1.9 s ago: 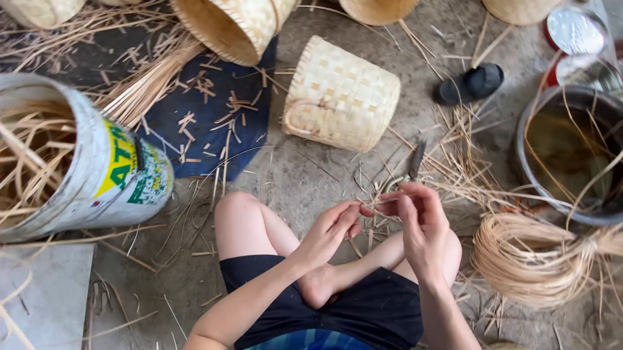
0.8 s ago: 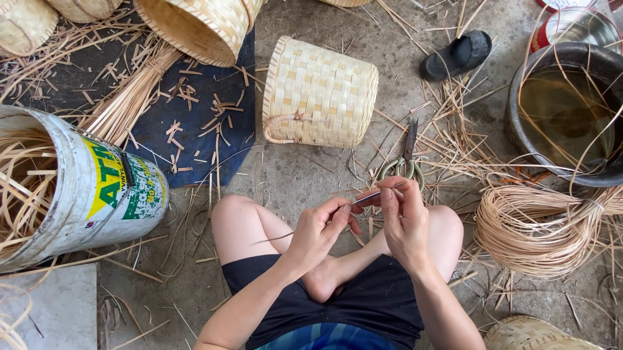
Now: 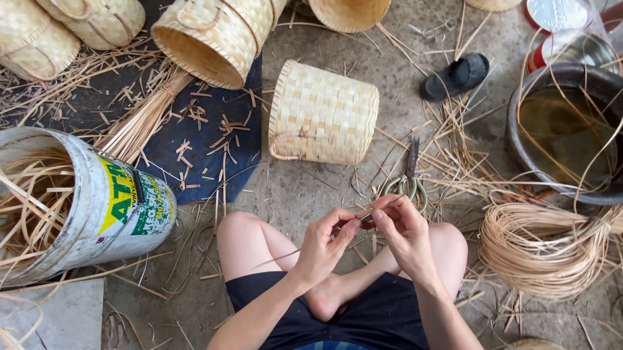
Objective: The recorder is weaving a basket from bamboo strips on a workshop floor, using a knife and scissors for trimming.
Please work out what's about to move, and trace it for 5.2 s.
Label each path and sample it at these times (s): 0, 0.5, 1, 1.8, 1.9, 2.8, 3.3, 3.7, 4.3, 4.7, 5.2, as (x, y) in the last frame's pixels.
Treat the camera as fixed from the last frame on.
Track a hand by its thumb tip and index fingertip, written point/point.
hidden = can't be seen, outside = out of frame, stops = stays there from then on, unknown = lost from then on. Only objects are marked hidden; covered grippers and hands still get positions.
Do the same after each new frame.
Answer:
woven bamboo basket with handles: (323, 114) (323, 114) (323, 114) (323, 114) (323, 114) (323, 114) (323, 114) (327, 122) (357, 199) (357, 192) (357, 202)
thin bamboo lacing strip: (341, 229) (379, 218) (392, 201) (423, 188) (421, 191) (347, 219) (495, 198) (475, 187) (455, 175) (458, 168) (366, 176)
metal lacing needle: (380, 209) (448, 185) (482, 155) (532, 147) (529, 148) (449, 258) (449, 255) (448, 252) hidden hidden hidden
left hand: (357, 224)/(358, 223) (349, 232)/(356, 231) (326, 230)/(332, 230) (317, 230)/(330, 227) (318, 230)/(331, 227) (247, 186)/(260, 178) (251, 138)/(239, 120) (282, 125)/(280, 123) (322, 178)/(339, 175) (310, 187)/(325, 187) (310, 206)/(324, 195)
right hand: (378, 214)/(376, 205) (428, 195)/(422, 188) (479, 157)/(476, 143) (522, 150)/(531, 141) (522, 154)/(528, 142) (454, 264)/(444, 261) (492, 260)/(483, 260) (473, 239)/(460, 237) (436, 218)/(432, 212) (396, 201)/(396, 197) (357, 212)/(359, 209)

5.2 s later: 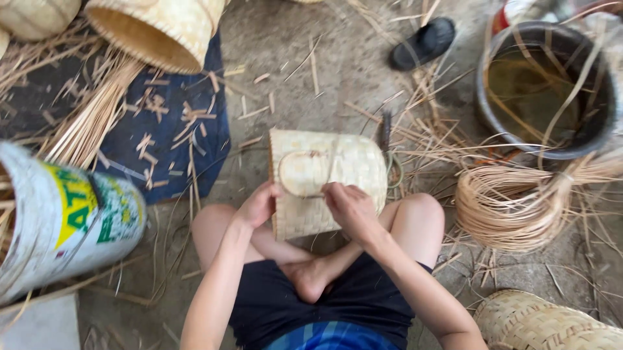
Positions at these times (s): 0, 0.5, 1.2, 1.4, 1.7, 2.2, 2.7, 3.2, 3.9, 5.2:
woven bamboo basket with handles: (327, 182) (330, 189) (310, 182) (312, 181) (311, 184) (316, 186) (323, 181) stops
thin bamboo lacing strip: (334, 156) (327, 141) (321, 128) (320, 125) (316, 129) (331, 174) (321, 167) (323, 164) (325, 165) (321, 161)
left hand: (280, 190)/(294, 178) (314, 185)/(328, 189) (310, 178)/(321, 170) (310, 176)/(322, 170) (307, 176)/(320, 171) (303, 195)/(319, 192) (285, 175)/(296, 179) (293, 180)/(297, 175) (294, 180)/(301, 179) (296, 176)/(300, 175)
right hand: (328, 193)/(329, 189) (351, 181)/(357, 167) (313, 188)/(317, 178) (307, 203)/(310, 195) (313, 265)/(311, 251) (363, 132)/(336, 148) (320, 185)/(321, 186) (319, 181)/(324, 176) stops

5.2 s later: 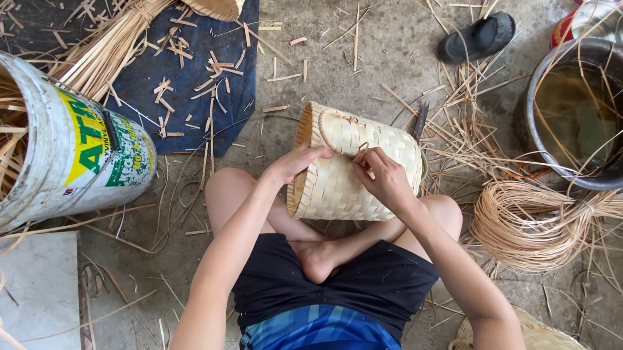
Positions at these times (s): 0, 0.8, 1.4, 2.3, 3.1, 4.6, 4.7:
woven bamboo basket with handles: (354, 163) (350, 164) (340, 160) (347, 162) (399, 147) (355, 167) (354, 168)
thin bamboo lacing strip: (363, 147) (371, 148) (354, 138) (357, 144) (381, 154) (359, 129) (359, 131)
left hand: (329, 154)/(330, 152) (334, 159)/(327, 156) (324, 141)/(326, 137) (318, 120)/(286, 85) (354, 214)/(367, 178) (358, 90)/(349, 86) (358, 91)/(351, 90)
right hand: (356, 169)/(360, 163) (362, 171)/(364, 166) (345, 158)/(347, 152) (346, 162)/(353, 157) (352, 200)/(356, 183) (365, 132)/(359, 131) (364, 132)/(358, 131)

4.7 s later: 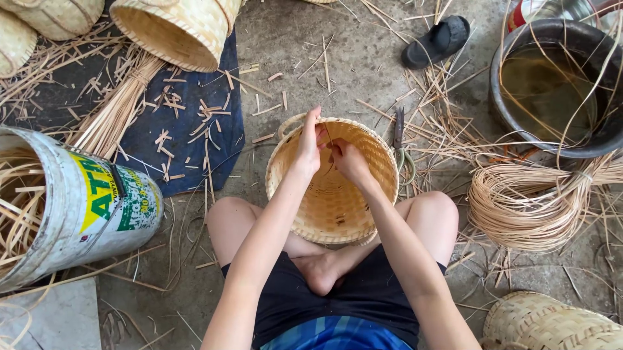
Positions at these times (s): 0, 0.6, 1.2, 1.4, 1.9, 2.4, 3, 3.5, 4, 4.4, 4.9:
woven bamboo basket with handles: (332, 180) (321, 185) (315, 234) (317, 234) (321, 239) (314, 233) (316, 236) (313, 264) (315, 247) (318, 243) (317, 252)
thin bamboo lacing strip: (330, 146) (330, 177) (329, 224) (329, 246) (382, 206) (315, 306) (294, 324) (275, 324) (299, 312) (328, 190) (342, 186)
metal lacing needle: hidden hidden hidden hidden (503, 84) (395, 180) (325, 243) (323, 271) hidden hidden hidden
left hand: (317, 111)/(316, 112) (289, 144)/(314, 139) (299, 214)/(305, 221) (302, 216)/(307, 221) (310, 219)/(315, 228) (298, 216)/(301, 225) (298, 212)/(301, 219) (299, 251)/(309, 240) (298, 250)/(340, 198) (297, 256)/(342, 196) (320, 262)/(341, 193)
right hand: (335, 146)/(330, 146) (335, 192)/(330, 173) (338, 229)/(329, 222) (352, 244)/(344, 247) (475, 116)/(461, 127) (371, 243)/(364, 234) (348, 278)/(327, 263) (337, 197)/(335, 201) (318, 206)/(323, 218) (337, 191)/(341, 192) (337, 168)/(342, 167)

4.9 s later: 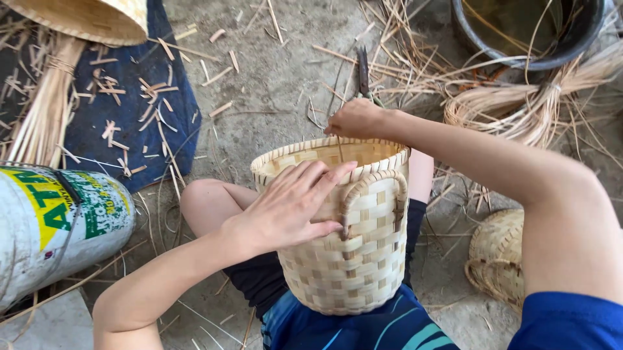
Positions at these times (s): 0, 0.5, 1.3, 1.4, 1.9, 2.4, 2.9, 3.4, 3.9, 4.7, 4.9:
woven bamboo basket with handles: (336, 227) (299, 127) (320, 127) (322, 127) (268, 101) (290, 118) (290, 120) (316, 140) (326, 157) (314, 143) (295, 136)
thin bamboo lacing strip: (340, 148) (340, 166) (316, 131) (313, 127) (300, 107) (330, 170) (323, 157) (366, 156) (322, 164) (339, 159) (331, 181)
left hand: (339, 235)/(350, 159) (315, 201)/(324, 183) (324, 206)/(328, 193) (325, 205)/(330, 194) (306, 160)/(304, 153) (310, 155)/(312, 156) (313, 155)/(313, 157) (290, 148)/(302, 150) (300, 167)/(308, 159) (294, 171)/(303, 164) (297, 173)/(302, 161)
right hand: (331, 129)/(335, 127) (326, 157)/(325, 157) (341, 178)/(338, 177) (333, 173)/(332, 173) (339, 143)/(342, 136) (347, 189)/(353, 201) (328, 163)/(331, 166) (333, 179)/(334, 155) (321, 177)/(321, 175) (375, 134)/(363, 135) (344, 167)/(345, 173)

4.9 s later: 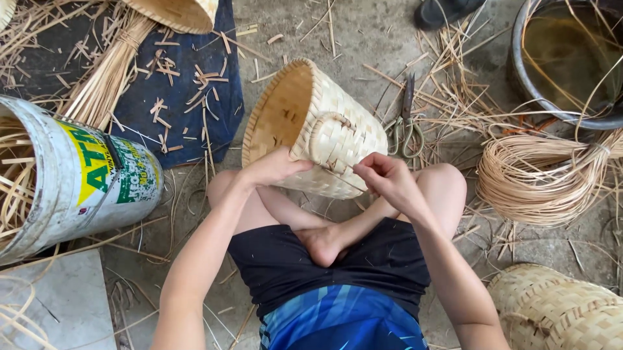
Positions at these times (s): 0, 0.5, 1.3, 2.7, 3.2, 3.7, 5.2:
woven bamboo basket with handles: (315, 131) (319, 126) (319, 124) (354, 218) (359, 206) (369, 209) (349, 141)
left hand: (311, 167)/(318, 157) (315, 164)/(320, 154) (325, 164)/(332, 156) (352, 257)/(386, 169) (374, 224)/(389, 160) (377, 229)/(404, 164) (348, 209)/(350, 189)
right hand: (358, 168)/(358, 175) (351, 164)/(357, 168) (345, 157)/(351, 158) (378, 198)/(380, 201) (369, 173)/(370, 171) (373, 169)/(370, 169) (347, 160)/(354, 159)

